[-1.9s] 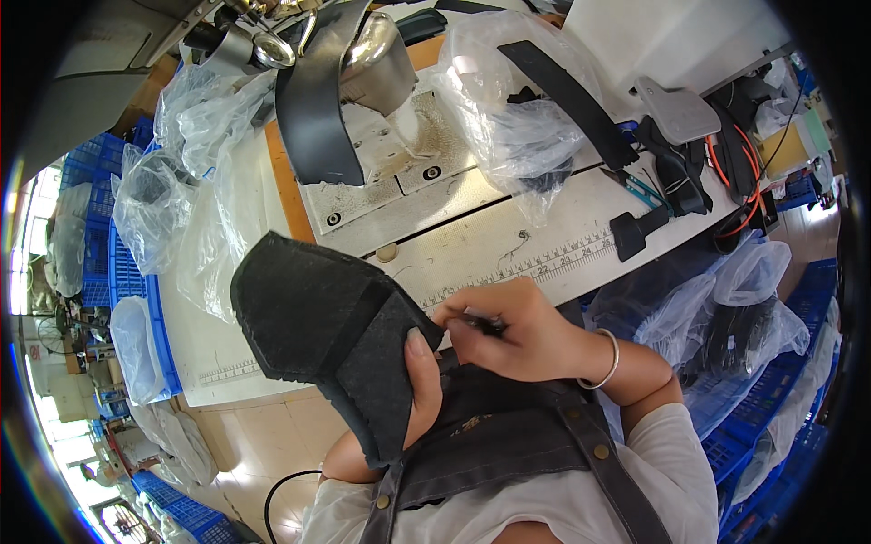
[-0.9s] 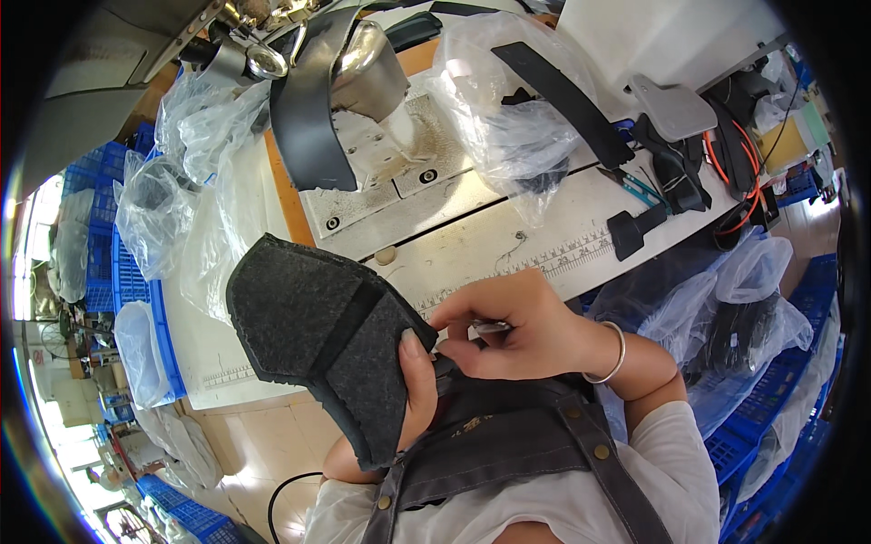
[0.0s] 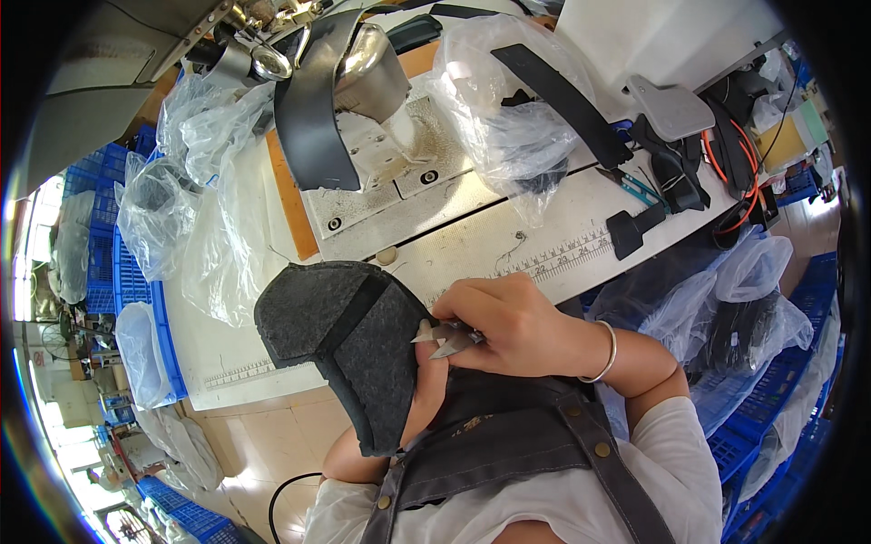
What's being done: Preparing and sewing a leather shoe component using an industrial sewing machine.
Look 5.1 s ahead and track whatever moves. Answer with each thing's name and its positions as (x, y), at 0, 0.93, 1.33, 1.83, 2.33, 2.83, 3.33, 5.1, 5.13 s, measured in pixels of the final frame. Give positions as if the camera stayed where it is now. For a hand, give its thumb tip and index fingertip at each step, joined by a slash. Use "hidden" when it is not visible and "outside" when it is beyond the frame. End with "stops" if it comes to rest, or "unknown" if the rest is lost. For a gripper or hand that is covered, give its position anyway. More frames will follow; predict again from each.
black stitched leather shoe piece: (348, 337) (351, 344) (350, 338) (352, 332) (357, 336) (356, 333) (351, 321) (402, 294) (403, 292)
metal thread snips: (452, 337) (500, 271) (489, 322) (496, 314) (476, 352) (468, 343) (495, 283) (506, 295) (507, 296)
left hand: (433, 341)/(428, 321) (416, 339)/(430, 328) (425, 345)/(421, 329) (433, 349)/(434, 332) (441, 350)/(439, 328) (446, 356)/(446, 326) (425, 352)/(423, 333) (421, 351)/(446, 317) (421, 352)/(448, 318)
right hand: (440, 355)/(445, 318) (478, 293)/(477, 285) (459, 347)/(449, 324) (468, 334)/(459, 321) (468, 354)/(461, 328) (457, 360)/(460, 327) (477, 318)/(473, 317) (457, 329)/(478, 335) (460, 329)/(478, 334)

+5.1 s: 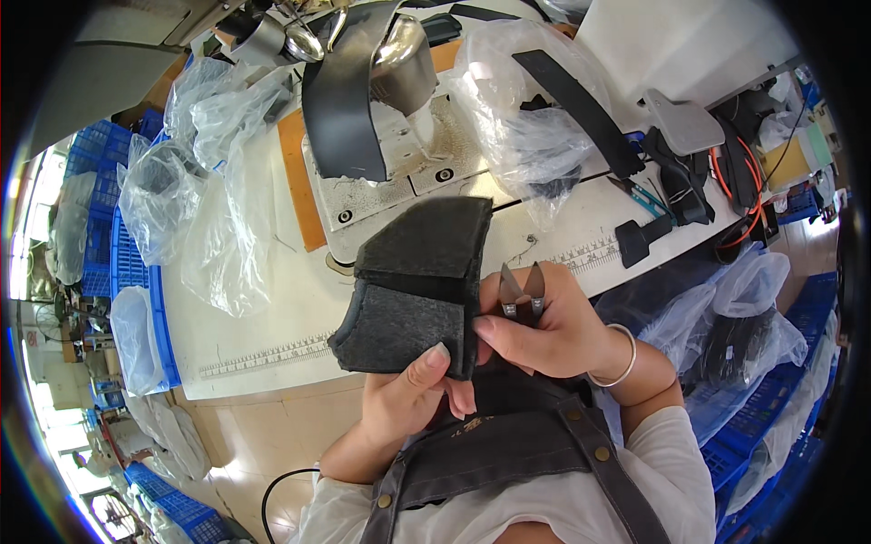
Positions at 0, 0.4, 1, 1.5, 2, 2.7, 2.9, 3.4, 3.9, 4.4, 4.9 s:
black stitched leather shoe piece: (416, 288) (424, 290) (429, 290) (381, 313) (433, 306) (391, 328) (433, 285) (445, 365) (444, 353) (448, 353) (450, 361)
metal thread snips: (521, 296) (527, 289) (530, 291) (522, 286) (544, 305) (510, 282) (528, 300) (513, 312) (508, 298) (504, 300) (500, 312)
left hand: (432, 349)/(458, 317) (431, 346)/(459, 315) (426, 332)/(458, 297) (432, 334)/(455, 304) (317, 426)/(402, 322) (419, 333)/(388, 294) (341, 330)/(236, 327) (443, 332)/(431, 331) (433, 315)/(419, 317) (437, 311)/(425, 316) (442, 320)/(428, 323)
right hand: (474, 327)/(490, 333) (478, 333)/(497, 336) (473, 342)/(473, 326) (476, 324)/(473, 315) (500, 319)/(510, 312) (483, 306)/(481, 294) (490, 296)/(489, 285) (489, 334)/(481, 320) (480, 324)/(472, 313) (478, 324)/(477, 310) (479, 325)/(474, 317)

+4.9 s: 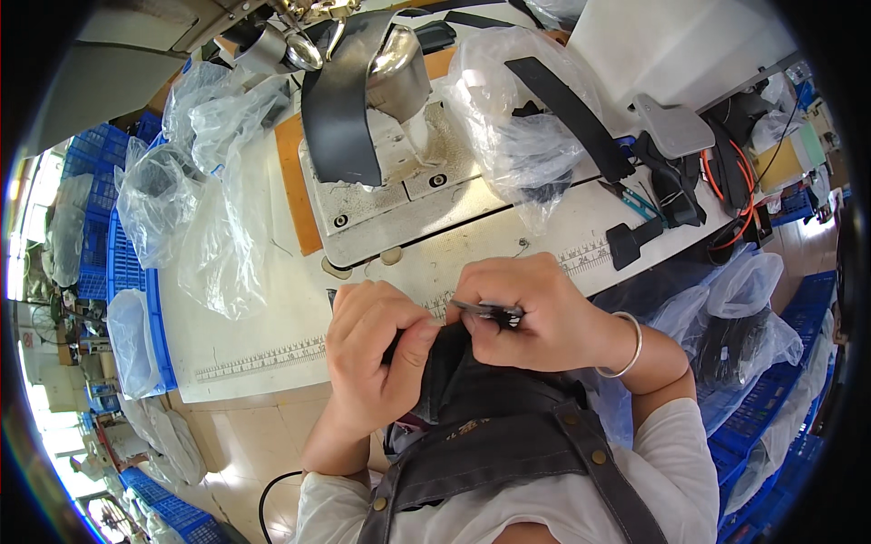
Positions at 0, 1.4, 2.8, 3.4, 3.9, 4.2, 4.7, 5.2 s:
black stitched leather shoe piece: (444, 362) (461, 368) (466, 374) (458, 375) (468, 372) (465, 376) (476, 380) (482, 362)
metal thread snips: (493, 313) (566, 268) (490, 319) (482, 315) (501, 304) (490, 319) (470, 320) (543, 319)
left hand: (436, 321)/(422, 324) (436, 344)/(423, 325) (450, 357)/(440, 342) (424, 347)/(428, 317) (431, 333)/(437, 320) (424, 329)/(436, 328) (435, 337)/(442, 334) (457, 340)/(453, 320)
right hand: (472, 326)/(467, 318) (509, 296)/(515, 218) (479, 350)/(474, 291) (480, 335)/(485, 279) (497, 319)/(502, 266) (496, 336)/(491, 288) (476, 339)/(477, 294) (480, 339)/(498, 307)

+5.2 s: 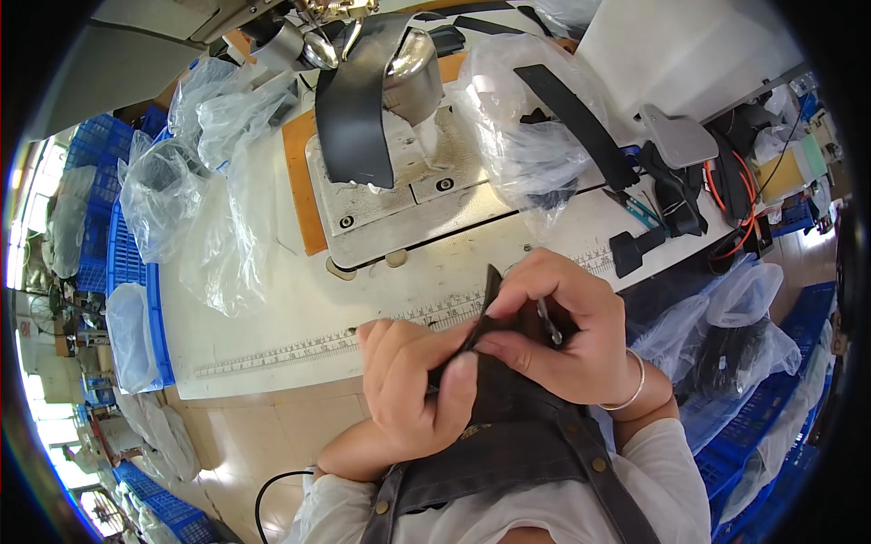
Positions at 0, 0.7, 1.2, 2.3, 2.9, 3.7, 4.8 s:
black stitched leather shoe piece: (487, 364) (486, 335) (490, 339) (475, 333) (474, 335) (456, 302) (452, 289)
metal thread snips: (548, 324) (592, 351) (584, 358) (587, 341) (561, 406) (615, 366) (570, 397)
left hand: (463, 343)/(459, 323) (481, 375)/(481, 367) (481, 377)/(480, 367) (469, 336)/(457, 328) (480, 373)/(465, 388) (428, 371)/(445, 376) (449, 354)/(451, 360)
right hand: (485, 342)/(504, 311) (497, 376)/(514, 340) (500, 385)/(516, 347) (505, 353)/(538, 315) (487, 371)/(494, 344) (539, 328)/(532, 317) (485, 361)/(531, 314)

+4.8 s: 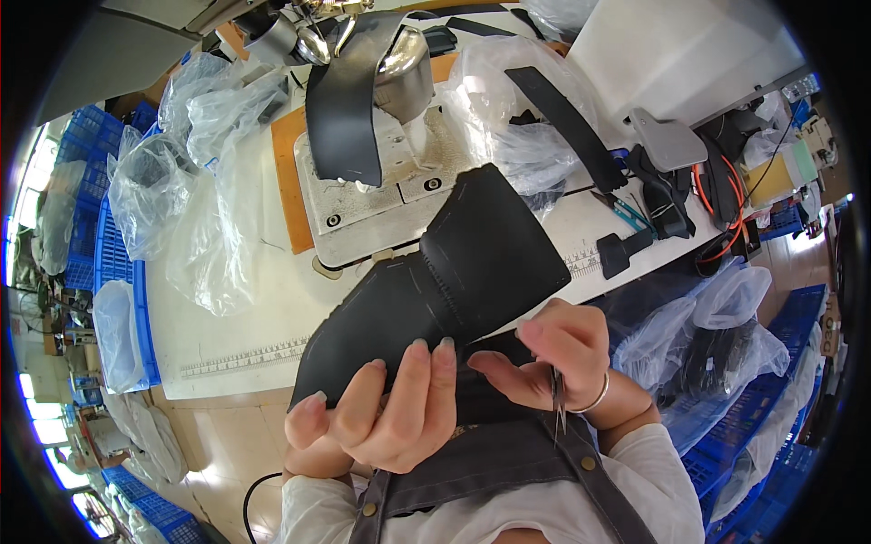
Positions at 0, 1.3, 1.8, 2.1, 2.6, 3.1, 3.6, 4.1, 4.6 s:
black stitched leather shoe piece: (438, 288) (486, 342) (471, 368) (490, 370) (493, 385) (487, 358) (470, 362) (473, 350) (473, 372)
metal thread snips: (558, 397) (597, 353) (591, 315) (600, 310) (591, 309) (582, 296) (506, 336) (496, 325) (491, 327)
left hand: (435, 354)/(437, 360) (451, 344)/(450, 338) (426, 339)/(431, 329) (456, 352)/(453, 342) (453, 377)/(457, 364) (448, 342)/(452, 338) (436, 336)/(436, 331) (435, 337)/(437, 326) (441, 337)/(442, 331)
right hand: (472, 361)/(518, 314) (497, 340)/(522, 321) (529, 300)/(542, 276) (525, 310)/(536, 287) (522, 318)/(530, 300) (517, 301)/(532, 267) (478, 354)/(498, 283) (482, 343)/(512, 296) (470, 353)/(485, 304)

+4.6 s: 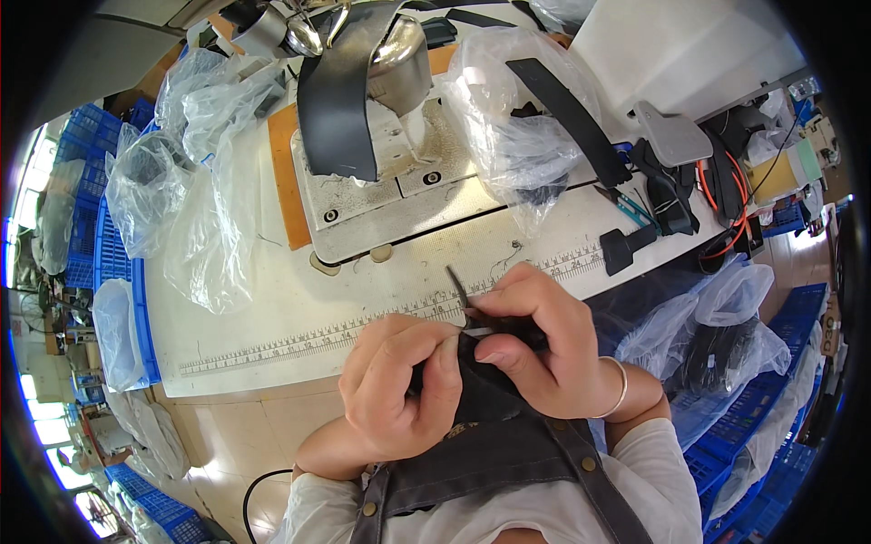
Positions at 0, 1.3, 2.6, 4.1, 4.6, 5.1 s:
black stitched leather shoe piece: (474, 373) (470, 373) (472, 351) (499, 348) (423, 291) (416, 285)
metal thread snips: (493, 326) (485, 325) (488, 320) (629, 325) (524, 332) (497, 324)
left hand: (440, 337)/(441, 331) (454, 343)/(453, 331) (441, 338)/(443, 320) (452, 340)/(455, 315) (424, 352)/(424, 356) (432, 356)/(431, 352)
right hand: (470, 353)/(487, 303) (471, 339)/(489, 298) (477, 339)/(489, 302) (550, 301)/(573, 276) (497, 348)/(531, 305) (478, 335)/(505, 305)

